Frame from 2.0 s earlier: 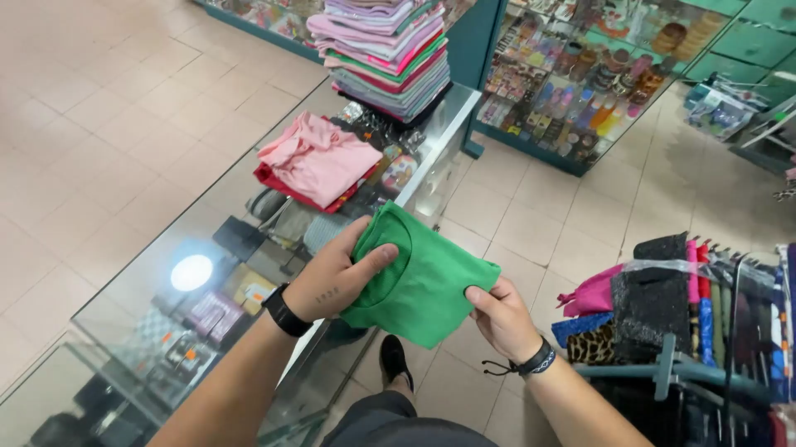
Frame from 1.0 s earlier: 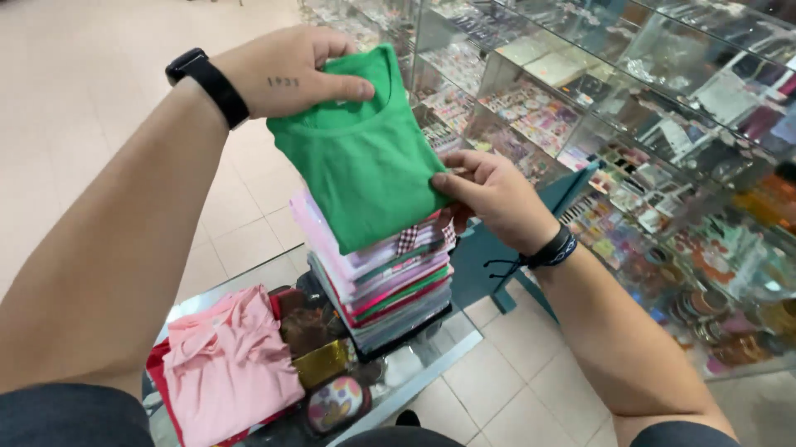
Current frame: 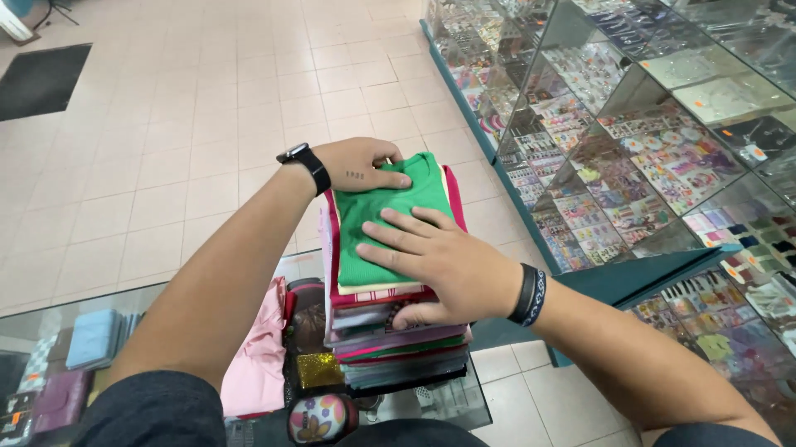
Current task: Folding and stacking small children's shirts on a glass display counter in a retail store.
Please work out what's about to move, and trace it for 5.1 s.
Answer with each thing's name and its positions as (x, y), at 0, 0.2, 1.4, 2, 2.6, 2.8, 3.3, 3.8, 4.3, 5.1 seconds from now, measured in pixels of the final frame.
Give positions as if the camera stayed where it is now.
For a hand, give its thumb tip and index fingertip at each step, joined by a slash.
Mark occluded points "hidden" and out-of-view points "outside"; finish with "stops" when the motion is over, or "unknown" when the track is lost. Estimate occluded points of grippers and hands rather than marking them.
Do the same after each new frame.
green child's shirt: (388, 217) (380, 223) (361, 223) (352, 261) (393, 223) (393, 217) (413, 206) stops
pink ruffled long-sleeve shirt: (259, 354) (259, 354) (259, 354) (259, 354) (259, 354) (259, 354) (259, 354) (235, 335) (215, 323) outside
left hand: (407, 181)/(403, 176) (370, 178)/(370, 155) (257, 409)/(241, 359) (240, 407)/(237, 367) (237, 409)/(235, 372) (234, 407)/(235, 377) (225, 400)/(233, 375) (199, 413)/(202, 388) (149, 356)/(157, 340) outside
right hand: (393, 330)/(358, 250) (387, 342)/(342, 274) (343, 195)/(366, 145) (306, 312)/(324, 241) (337, 271)/(360, 209) (350, 252)/(363, 202) (306, 361)/(329, 281) (257, 405)/(246, 380) (239, 339)/(228, 328) outside

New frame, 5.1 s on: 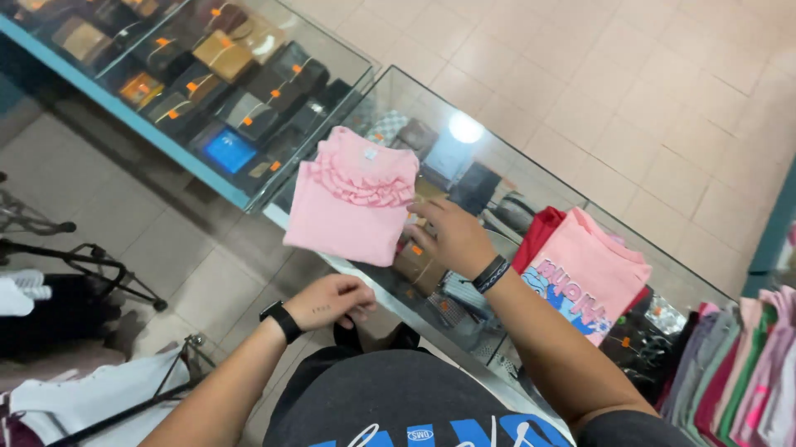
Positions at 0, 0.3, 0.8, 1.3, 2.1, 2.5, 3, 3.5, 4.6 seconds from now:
pink ruffled long-sleeve shirt: (353, 199) (326, 206) (340, 198) (305, 217) (326, 323) (333, 154) (243, 78) (227, 86) (213, 101)
left hand: (372, 291)/(374, 301) (294, 211)/(291, 202) (301, 193)/(293, 205) (301, 212)/(288, 202) (243, 326)/(275, 289) (220, 108)/(225, 103) (161, 86)/(165, 77) (200, 60)/(216, 35) outside
right hand: (413, 224)/(409, 208) (381, 240)/(369, 222) (262, 232)/(293, 212) (340, 225)/(326, 236) (351, 383)/(388, 328) (407, 76)/outside (275, 160)/(304, 151) (243, 118)/(291, 96) (306, 78)/(311, 85)

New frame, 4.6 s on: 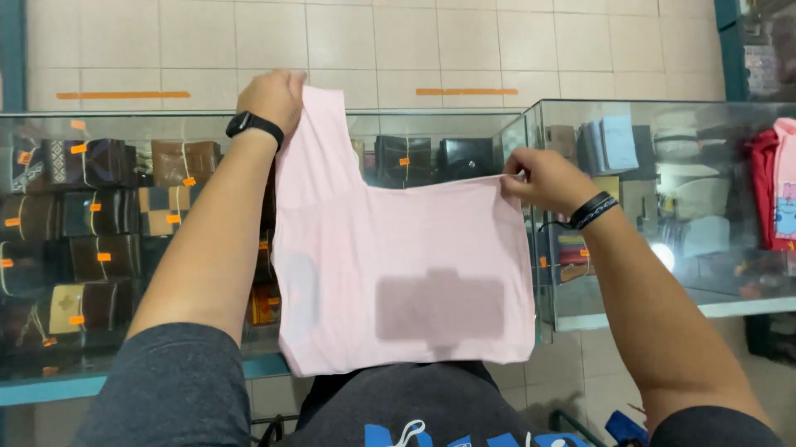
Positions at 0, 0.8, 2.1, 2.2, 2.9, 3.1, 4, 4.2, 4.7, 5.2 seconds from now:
pink ruffled long-sleeve shirt: (398, 267) (391, 259) (399, 261) (398, 259) (395, 256) (387, 258) (384, 259) (382, 264) (384, 238) (390, 235)
left hand: (297, 72)/(294, 93) (273, 304)/(248, 228) (329, 259)/(323, 225) (326, 250)/(321, 206) (316, 222)/(324, 197) (312, 212)/(321, 196) (308, 206)/(309, 189) (344, 258)/(343, 223) (291, 258)/(279, 267) (329, 362)/(315, 351)
right hand: (506, 183)/(512, 185) (517, 237)/(509, 235) (504, 258)/(515, 233) (510, 249)/(516, 232) (511, 228)/(526, 209) (509, 232)/(519, 200) (498, 249)/(515, 204) (484, 242)/(510, 208) (464, 270)/(469, 232) (513, 279)/(505, 274)

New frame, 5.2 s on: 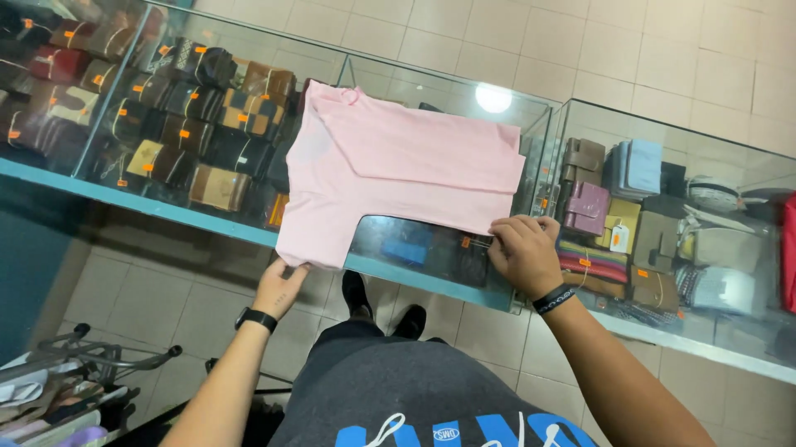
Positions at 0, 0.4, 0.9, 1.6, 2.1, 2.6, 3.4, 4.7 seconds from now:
pink ruffled long-sleeve shirt: (398, 168) (386, 158) (399, 150) (376, 181) (361, 176) (329, 180) (344, 164) (378, 178)
left hand: (312, 265)/(305, 257) (256, 105)/(264, 112) (309, 173)/(302, 172) (275, 194)/(270, 178) (275, 119)/(270, 129) (242, 49)/(251, 65) (315, 168)/(323, 165) (300, 173)/(290, 172)
right hand: (495, 239)/(489, 231) (521, 176)/(515, 167) (489, 212)/(491, 200) (484, 254)/(493, 248) (352, 201)/(353, 188) (273, 114)/(269, 71) (336, 150)/(342, 155) (458, 210)/(473, 191)

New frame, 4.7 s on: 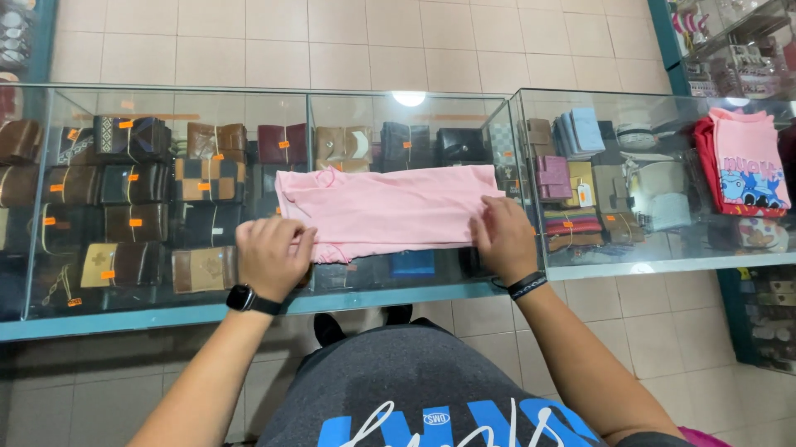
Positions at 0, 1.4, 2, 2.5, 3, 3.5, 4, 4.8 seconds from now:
pink ruffled long-sleeve shirt: (392, 211) (357, 221) (354, 193) (353, 180) (354, 185) (349, 208) (366, 198) (468, 214)
left hand: (316, 231)/(303, 233) (316, 331)/(319, 326) (318, 162)/(304, 137) (284, 154)/(277, 141) (326, 239)/(320, 231) (318, 250)/(304, 243) (353, 166)/(343, 125) (488, 221)/(476, 209)
right hand: (474, 218)/(482, 197) (388, 322)/(375, 316) (389, 165)/(395, 147) (398, 160)/(407, 150) (391, 234)/(397, 239) (392, 255)/(409, 238) (344, 258)/(349, 199) (452, 262)/(456, 247)

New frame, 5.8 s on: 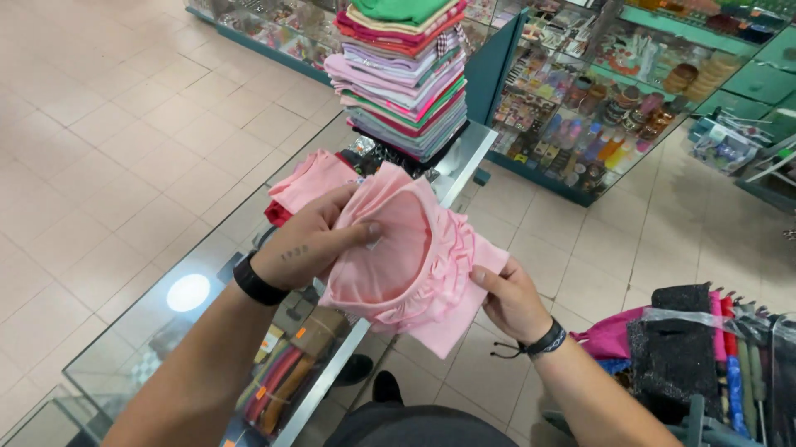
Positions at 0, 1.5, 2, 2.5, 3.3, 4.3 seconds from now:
pink ruffled long-sleeve shirt: (414, 261) outside outside outside outside outside
pink Stitch cartoon shirt: (311, 181) (311, 181) (311, 181) (311, 181) (345, 210) (330, 181)
left hand: (380, 226)/(390, 207) outside outside (313, 168)/(294, 174) (363, 226)/(335, 220) (346, 183)/(339, 183)
right hand: (475, 274)/(460, 251) outside (425, 53)/(398, 3) outside outside (456, 246)/(449, 246)

